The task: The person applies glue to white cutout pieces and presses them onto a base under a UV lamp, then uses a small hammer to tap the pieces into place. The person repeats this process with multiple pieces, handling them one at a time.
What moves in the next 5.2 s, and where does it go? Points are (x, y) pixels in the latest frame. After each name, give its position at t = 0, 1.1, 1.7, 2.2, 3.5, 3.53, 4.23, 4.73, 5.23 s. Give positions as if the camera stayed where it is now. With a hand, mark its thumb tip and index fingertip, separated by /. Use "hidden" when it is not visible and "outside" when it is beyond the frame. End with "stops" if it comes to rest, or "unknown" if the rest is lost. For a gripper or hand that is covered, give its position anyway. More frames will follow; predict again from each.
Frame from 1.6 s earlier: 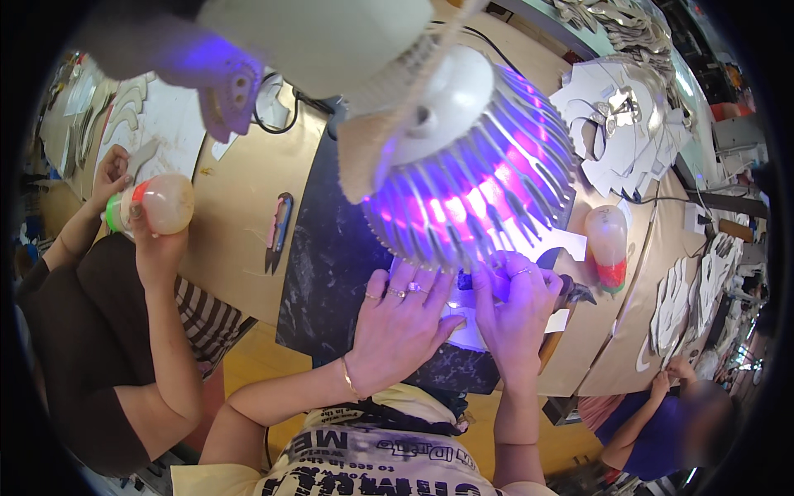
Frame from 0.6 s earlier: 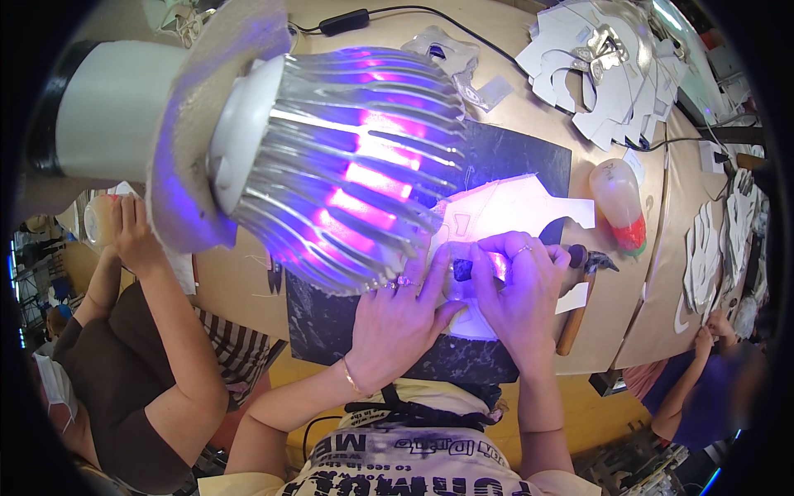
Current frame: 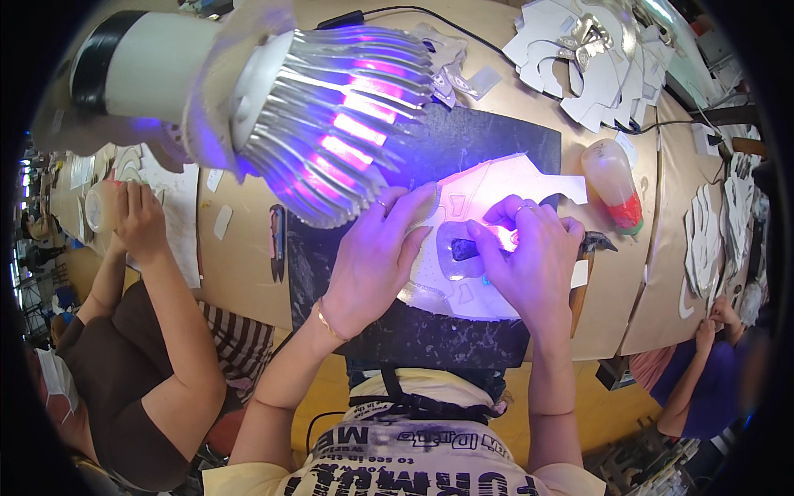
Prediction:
white shoe upper with silver toe edge: (471, 223) (454, 254) (455, 253) (458, 246) (456, 247) (457, 247) (458, 240) (461, 240) (460, 259)
silver U-shaped trim piece: (452, 250) (457, 292) (473, 287) (471, 281) (475, 278) (476, 277) (477, 272) (474, 274) (469, 279)
left hand: (423, 233)/(427, 189) (444, 315)/(445, 269) (447, 314)/(451, 260) (452, 314)/(452, 258) (451, 322)/(458, 264) (452, 322)/(458, 264) (454, 317)/(458, 261) (449, 319)/(457, 264) (459, 277)/(483, 225)
right hand: (476, 226)/(496, 221) (469, 298)/(466, 286) (478, 265)/(480, 255) (480, 254)/(486, 246) (494, 247)/(503, 236) (495, 246)/(504, 236) (494, 241)/(501, 233) (491, 246)/(495, 231) (490, 250)/(492, 231)

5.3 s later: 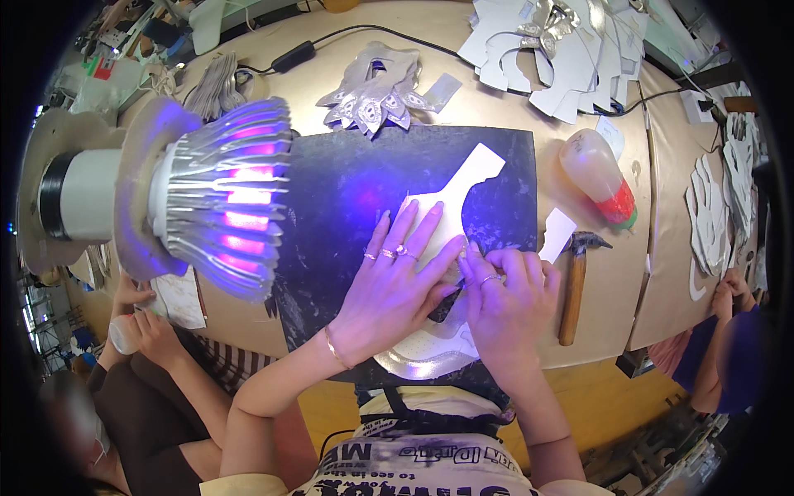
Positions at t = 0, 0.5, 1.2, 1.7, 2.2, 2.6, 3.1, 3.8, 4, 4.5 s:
white shoe upper with silver toe edge: (444, 279) (440, 278) (441, 283) (439, 282) (444, 301) (448, 283) (448, 282) (435, 283) stops
silver U-shaped trim piece: (455, 298) (448, 295) (447, 295) (442, 288) (441, 296) (451, 280) stops
small wooden-handled hammer: (574, 286) (574, 286) (574, 286) (574, 286) (574, 286) (574, 286) (627, 311) (494, 291) (533, 306) (564, 326)
left hand: (446, 290)/(463, 238) (441, 290)/(465, 239) (446, 283)/(464, 232) (434, 292)/(463, 229) (436, 294)/(447, 221) (416, 342)/(388, 283) (414, 335)/(384, 279) (391, 319)/(361, 277) (385, 316)/(361, 279) (372, 323)/(347, 295)
right hand: (474, 268)/(472, 248) (473, 267)/(472, 247) (479, 289)/(465, 258) (459, 306)/(457, 281) (460, 289)/(444, 264) (570, 280)/(603, 258) (602, 336)/(627, 311) (492, 319)/(480, 290) (508, 340)/(505, 322) (514, 339)/(518, 319)

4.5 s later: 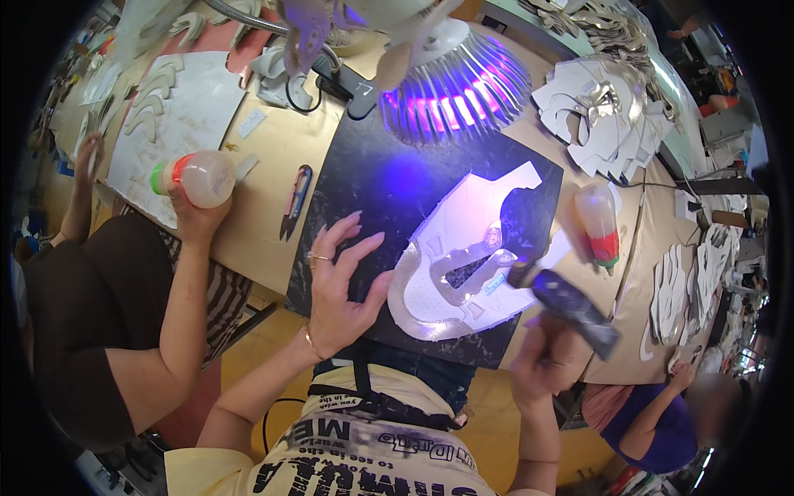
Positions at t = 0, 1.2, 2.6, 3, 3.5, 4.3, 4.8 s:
white shoe upper with silver toe edge: (462, 258) (454, 254) (439, 225) (445, 224) (445, 227) (432, 231) (439, 242)
small wooden-handled hammer: (558, 316) (491, 300) (527, 285) (539, 264) (549, 236) (515, 246) (548, 250)
left hand: (387, 276)/(380, 238) (396, 318)/(385, 278) (464, 293)/(481, 258) (466, 295)/(485, 260) (469, 298)/(481, 256) (478, 300)/(479, 252) (406, 267)/(386, 207)
right hand: (519, 316)/(536, 290) (496, 322)/(506, 292) (524, 315)/(539, 283) (534, 291)/(552, 257) (545, 260)/(562, 232) (511, 269)/(523, 236) (536, 262)/(550, 245)

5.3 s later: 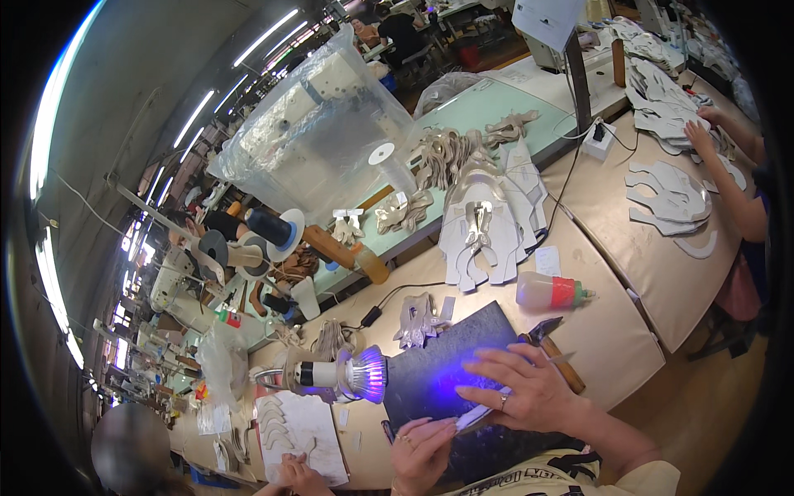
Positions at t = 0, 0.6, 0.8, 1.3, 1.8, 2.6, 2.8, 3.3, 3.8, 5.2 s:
white shoe upper with silver toe edge: (481, 412) (657, 174) (511, 175) (488, 233) stops
silver U-shaped trim piece: (556, 330) (670, 177) (523, 173) (490, 232) stops
white shoe upper with silver toe edge: hidden hidden hidden hidden hidden hidden hidden hidden (665, 259) (643, 275)
stack of white shoe uppers: (667, 198) (667, 198) (667, 198) (667, 198) (667, 198) (666, 193) (665, 187) (664, 184) (664, 254) (639, 271)
left hand: (449, 430)/(453, 425) (513, 397)/(503, 373) stops
right hand: (479, 418)/(471, 384) (704, 192)/(697, 176) (554, 154)/(554, 163) (691, 214)/(702, 220) (694, 209)/(699, 215) (689, 208)/(700, 206) (689, 186)/(706, 188) (692, 182)/(695, 180) (687, 212)/(681, 191) (565, 109)/(568, 108)

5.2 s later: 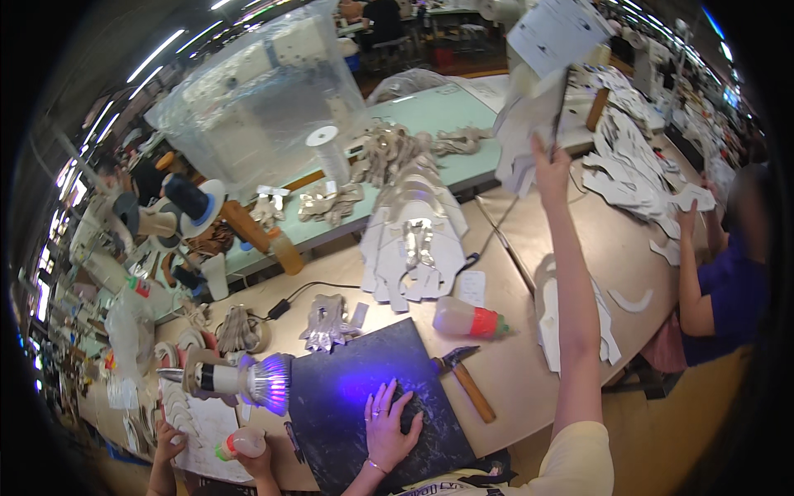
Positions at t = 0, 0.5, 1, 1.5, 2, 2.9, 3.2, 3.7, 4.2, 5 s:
white shoe upper with silver toe edge: (573, 316) (573, 316) (573, 316) (573, 316) (573, 316) (573, 316) (573, 316) (573, 316) (568, 318) (420, 423)
bunch of small white cutouts: (530, 124) (593, 228) (593, 228) (593, 228) (593, 228) (593, 228) (593, 228) (593, 228) (593, 228) hidden
right hand: (532, 139)/(533, 138) (600, 231)/(621, 229) (598, 251)/(602, 247) (602, 249)/(603, 247) (597, 251)/(598, 249) (600, 251)/(599, 249) (598, 252)/(599, 248) (579, 250)/(581, 249) (566, 282)/(580, 272) (437, 381)/(446, 348)

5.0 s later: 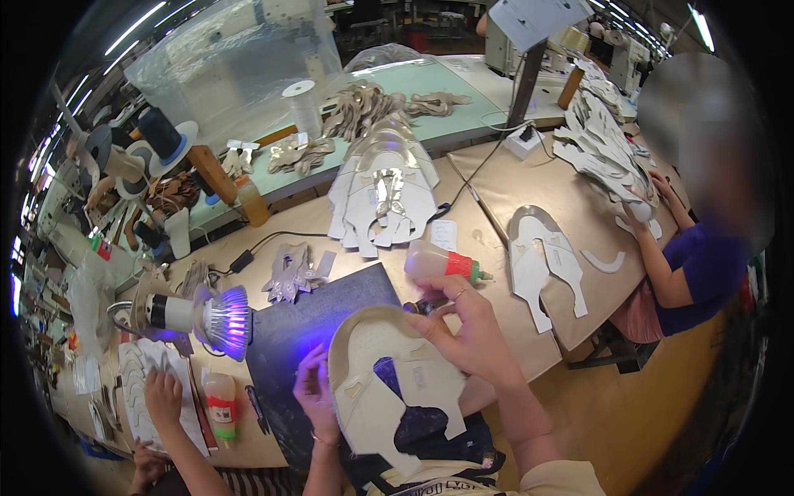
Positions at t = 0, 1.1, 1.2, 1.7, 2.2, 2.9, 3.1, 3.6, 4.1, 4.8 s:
glue bottle with red band and green cap: (442, 264) (426, 288) (409, 292) (379, 297) (373, 298) (376, 320) (372, 322) (382, 355) (385, 359) (362, 345)
white shoe upper with silver toe edge: (395, 378) (372, 367) (376, 370) (383, 358) (381, 363) (369, 374) (373, 374) (374, 369) (370, 370) (366, 371)
left hand: (327, 366)/(327, 355) (335, 368)/(311, 345) (335, 385)/(307, 362) (347, 378)/(325, 353) (348, 381)/(324, 354) (330, 373)/(312, 352) (336, 378)/(317, 358) (339, 377)/(321, 356) unknown
right hand: (415, 320)/(422, 285) (413, 305)/(429, 252) (379, 316)/(401, 274) (355, 312)/(367, 291) (352, 311)/(362, 296) (357, 337)/(367, 306) (351, 348)/(361, 312) (362, 377)/(365, 357) (371, 376)/(379, 348) (345, 358)/(350, 316)

